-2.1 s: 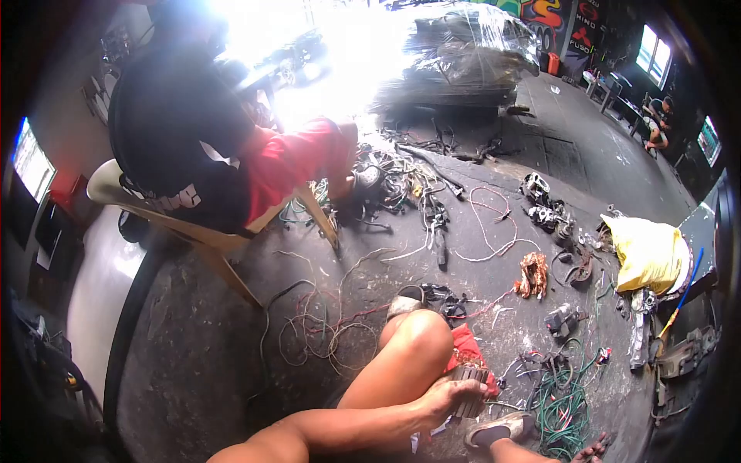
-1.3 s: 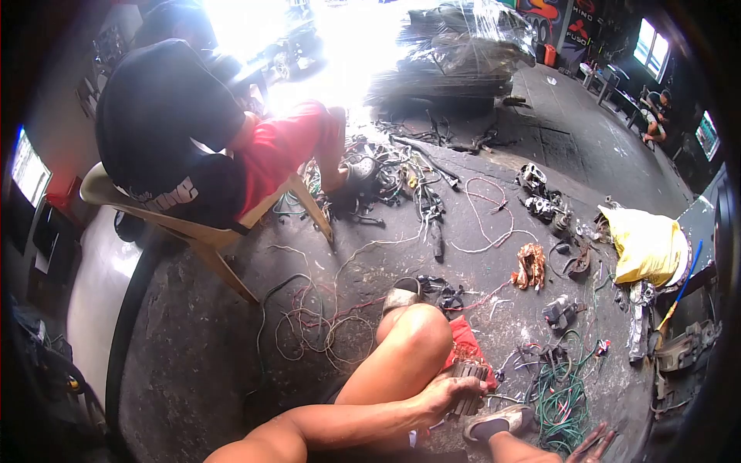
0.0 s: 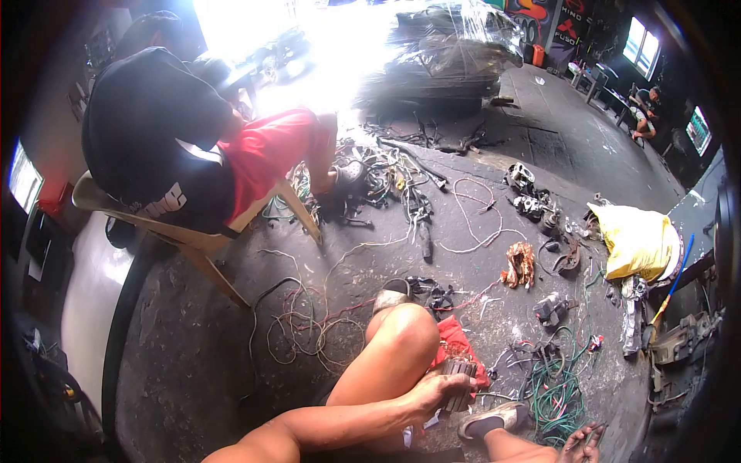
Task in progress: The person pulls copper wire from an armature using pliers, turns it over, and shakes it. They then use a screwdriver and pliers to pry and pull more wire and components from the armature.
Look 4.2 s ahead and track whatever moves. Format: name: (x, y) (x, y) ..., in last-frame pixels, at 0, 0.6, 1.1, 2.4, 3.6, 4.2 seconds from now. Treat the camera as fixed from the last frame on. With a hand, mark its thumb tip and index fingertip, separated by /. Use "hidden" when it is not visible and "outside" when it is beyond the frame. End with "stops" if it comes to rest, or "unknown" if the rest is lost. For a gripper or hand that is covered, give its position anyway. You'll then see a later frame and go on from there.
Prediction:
copper-wound motor armature: (457, 384) (496, 359) (487, 377) (488, 386) (488, 391) (488, 393)
steel combination pliers: (591, 438) (587, 439) (585, 436) (594, 433) (541, 419) (536, 422)
left hand: (472, 376)/(472, 377) (508, 373)/(517, 340) (485, 411)/(508, 368) (501, 347)/(515, 371) (503, 358)/(492, 378) (500, 360)/(493, 381)
right hand: (589, 450)/(602, 427) (585, 448)/(600, 423) (585, 446)/(598, 419) (565, 450)/(580, 442) (579, 454)/(569, 422) (564, 457)/(556, 438)

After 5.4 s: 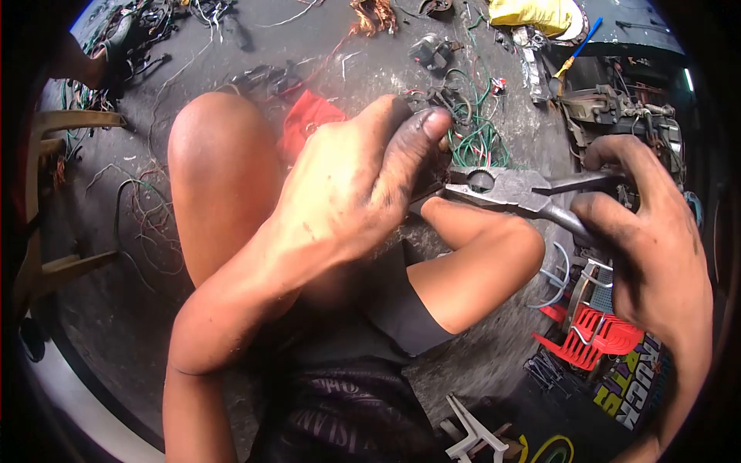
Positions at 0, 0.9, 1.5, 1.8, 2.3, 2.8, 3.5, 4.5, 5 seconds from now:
copper-wound motor armature: (428, 176) (439, 177) (434, 181) (432, 190) (416, 203) (426, 211) (430, 199) (411, 214) (415, 206)
steel combination pliers: (527, 193) (532, 200) (522, 207) (523, 215) (555, 206) (554, 215) (529, 220) (547, 224) (555, 237)
left hand: (442, 128)/(401, 139) (453, 115)/(420, 156) (441, 123)/(405, 156) (437, 129)/(408, 167) (419, 90)/(435, 172) (446, 147)/(443, 149) (444, 123)/(415, 176) (419, 109)/(428, 175) (429, 102)/(454, 161)
right hand: (617, 243)/(593, 198) (611, 251)/(595, 206) (602, 258)/(585, 217) (601, 257)/(592, 228) (622, 250)/(618, 210) (616, 260)/(628, 207) (601, 268)/(594, 231) (632, 277)/(612, 232) (615, 302)/(618, 264)

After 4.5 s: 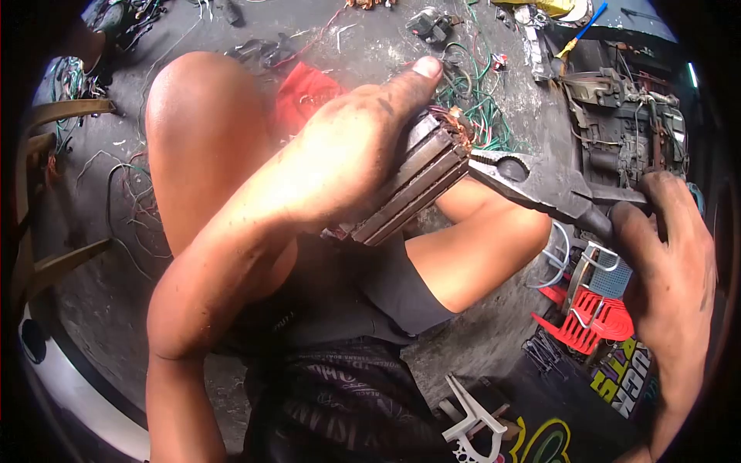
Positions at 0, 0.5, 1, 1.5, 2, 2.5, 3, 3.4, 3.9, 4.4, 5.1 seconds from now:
copper-wound motor armature: (412, 177) (418, 164) (448, 202) (440, 202) (421, 181) (418, 171) (413, 174) (415, 173) (416, 173) (414, 179) (426, 178)
steel combination pliers: (559, 194) (571, 207) (535, 302) (535, 298) (541, 290) (542, 285) (538, 285) (538, 284) (537, 283) (531, 282) (529, 275)
left hand: (420, 60)/(430, 136) (433, 43)/(460, 118) unknown
right hand: (648, 257)/(629, 206) (634, 282)/(639, 239) (587, 330)/(604, 312) (592, 336)/(608, 316) (578, 323)/(606, 306) (589, 324)/(605, 305) (598, 328)/(604, 307) (594, 323)/(606, 304) (589, 323)/(604, 302) (589, 321)/(600, 300) (594, 314)/(599, 289)

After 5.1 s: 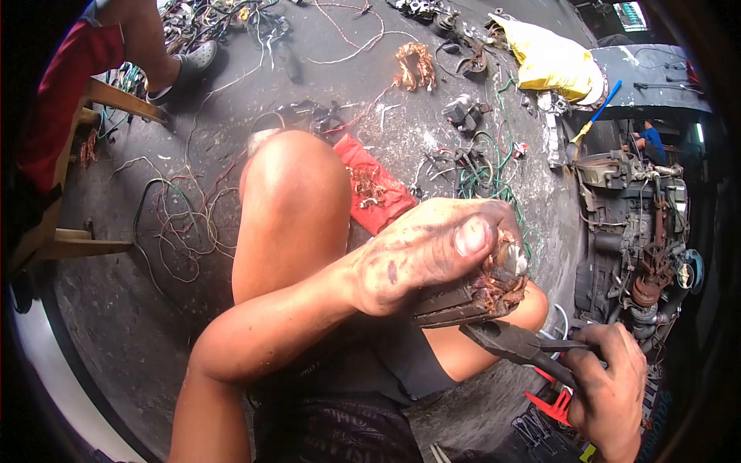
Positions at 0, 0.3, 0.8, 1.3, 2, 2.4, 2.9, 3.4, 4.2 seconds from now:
copper-wound motor armature: (475, 287) (479, 259) (478, 244) (464, 243) (457, 225) (455, 217) (449, 213) (449, 237) (468, 240)
steel combination pliers: (524, 347) (563, 347) (555, 314) (540, 295) (537, 299) (537, 259) (558, 238) (555, 280) (561, 268)
left hand: (479, 230)/(503, 262) (494, 188)/(499, 225) (508, 246)/(478, 226) (499, 260)/(460, 229) (461, 161)/(468, 190) (470, 256)/(457, 183) (458, 247)/(451, 171) (457, 279)/(478, 193) (485, 233)/(503, 221)
right hand: (573, 375)/(576, 355) (588, 376)/(601, 350) (614, 362)/(622, 323) (608, 335)/(607, 308) (562, 337)/(565, 321) (567, 311)/(565, 293) (578, 301)/(578, 279) (552, 323)/(556, 317) (565, 295)/(560, 277)

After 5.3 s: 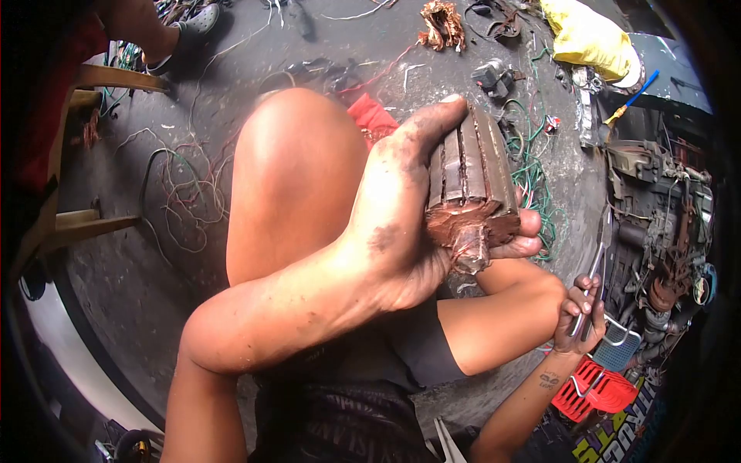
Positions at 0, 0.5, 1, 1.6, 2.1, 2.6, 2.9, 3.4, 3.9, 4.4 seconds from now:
copper-wound motor armature: (469, 185) (462, 180) (273, 142) (335, 148) (339, 149) (369, 190) (402, 231) (408, 303) (438, 239) (458, 251)
steel combination pliers: (596, 269) (591, 264) (397, 245) (382, 246) (389, 246) hidden hidden hidden (528, 332) (558, 293)
left hand: (447, 100)/(494, 148) (425, 84)/(494, 139) (233, 79)/(316, 90) (291, 73)/(358, 100) (295, 80)/(361, 105) (295, 82)/(409, 125) (357, 181)/(445, 162) (348, 370)/(478, 226) (434, 192)/(463, 201) (498, 235)/(468, 204)
right hand: (600, 302)/(597, 275) (595, 298)/(592, 273) (393, 259)/(402, 250) (384, 264)/(391, 255) (387, 255)/(395, 249) (425, 256)/(457, 238) (376, 246)/(377, 241) (388, 252)/(385, 240) (534, 349)/(549, 297) (634, 342)/(642, 309)

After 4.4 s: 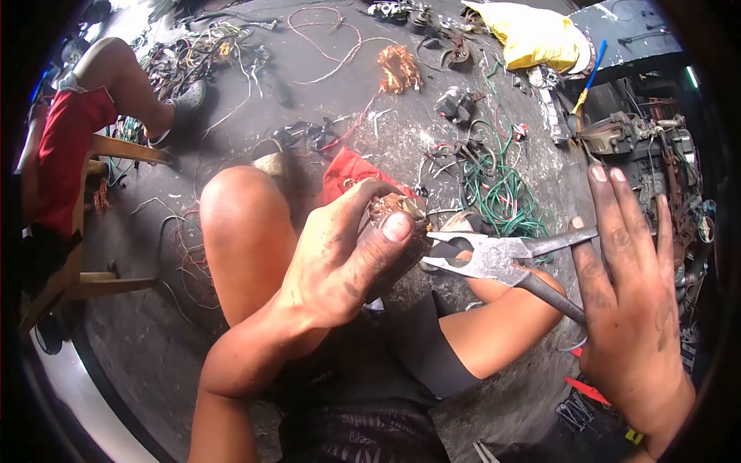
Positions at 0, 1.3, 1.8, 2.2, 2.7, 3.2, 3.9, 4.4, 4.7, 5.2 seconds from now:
copper-wound motor armature: (396, 237) (399, 252) (407, 244) (406, 268) (376, 266) (397, 257) (412, 278) (347, 263) (347, 277) (341, 219)
steel combination pliers: (509, 260) (530, 248) (522, 284) (504, 300) (458, 316) (494, 330) (511, 328) (585, 300) (499, 342) (458, 333)
left hand: (409, 214)/(403, 207) (385, 189)/(412, 205) (435, 259)/(418, 221) (433, 298)/(400, 239) (426, 321)/(391, 227) (419, 364)/(421, 225) (436, 343)/(432, 232) (393, 339)/(366, 241) (296, 176)/(380, 233) (287, 158)/(358, 183)
right hand: (604, 281)/(598, 247) (599, 286)/(598, 248) (604, 301)/(577, 268) (587, 325)/(577, 297) (494, 359)/(499, 345) (529, 361)/(531, 345) (591, 342)/(597, 312) (612, 338)/(611, 311) (517, 375)/(518, 359) (448, 377)/(447, 360)

